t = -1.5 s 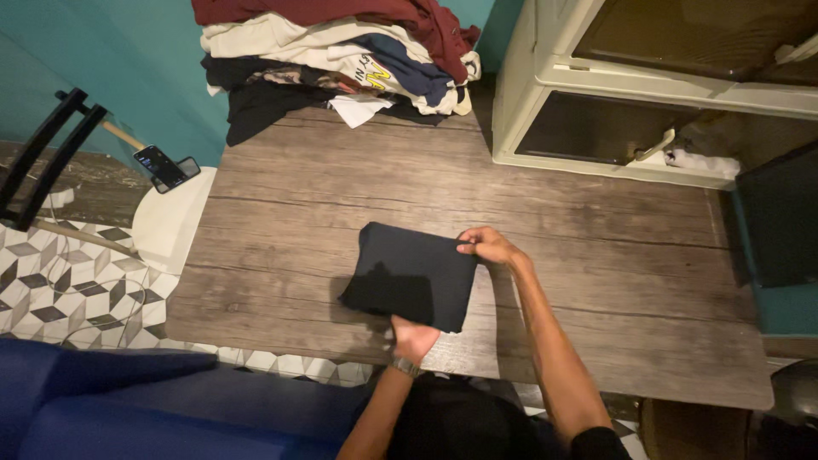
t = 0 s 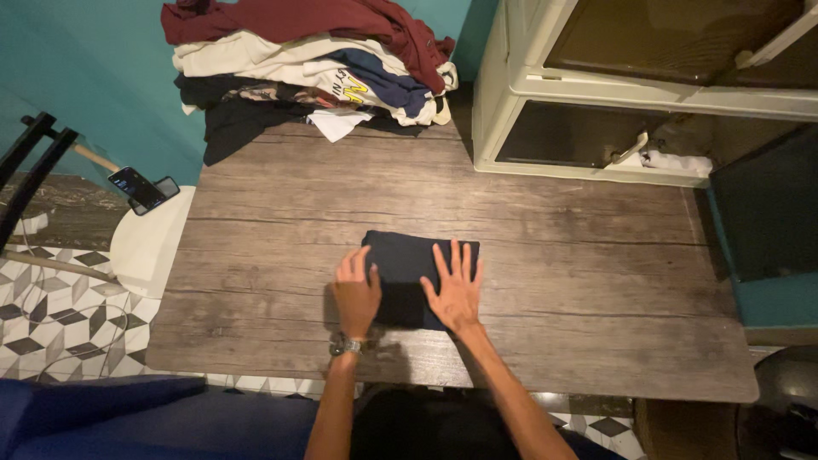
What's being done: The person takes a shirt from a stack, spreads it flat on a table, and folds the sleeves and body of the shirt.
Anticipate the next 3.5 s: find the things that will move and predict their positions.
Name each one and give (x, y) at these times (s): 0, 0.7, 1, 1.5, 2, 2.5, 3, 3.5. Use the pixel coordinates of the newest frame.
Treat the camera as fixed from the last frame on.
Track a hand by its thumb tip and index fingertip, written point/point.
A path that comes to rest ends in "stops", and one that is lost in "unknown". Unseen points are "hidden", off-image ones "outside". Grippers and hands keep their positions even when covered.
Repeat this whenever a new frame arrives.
black T-shirt with white lettering: (417, 280) (423, 289) (422, 289) (434, 230) (447, 288) (442, 295) stops
left hand: (375, 263)/(365, 247) (404, 280)/(393, 254) (413, 297)/(401, 277) (378, 233)/(418, 246) (418, 267)/(419, 256) (411, 320)/(401, 312) (413, 331)/(399, 326) (414, 290)/(391, 283)
right hand: (423, 279)/(437, 246) (463, 279)/(467, 277) (455, 283)/(460, 268) (449, 246)/(447, 214) (460, 356)/(445, 341) (484, 322)/(491, 308) (485, 326)/(490, 321) (465, 288)/(486, 286)

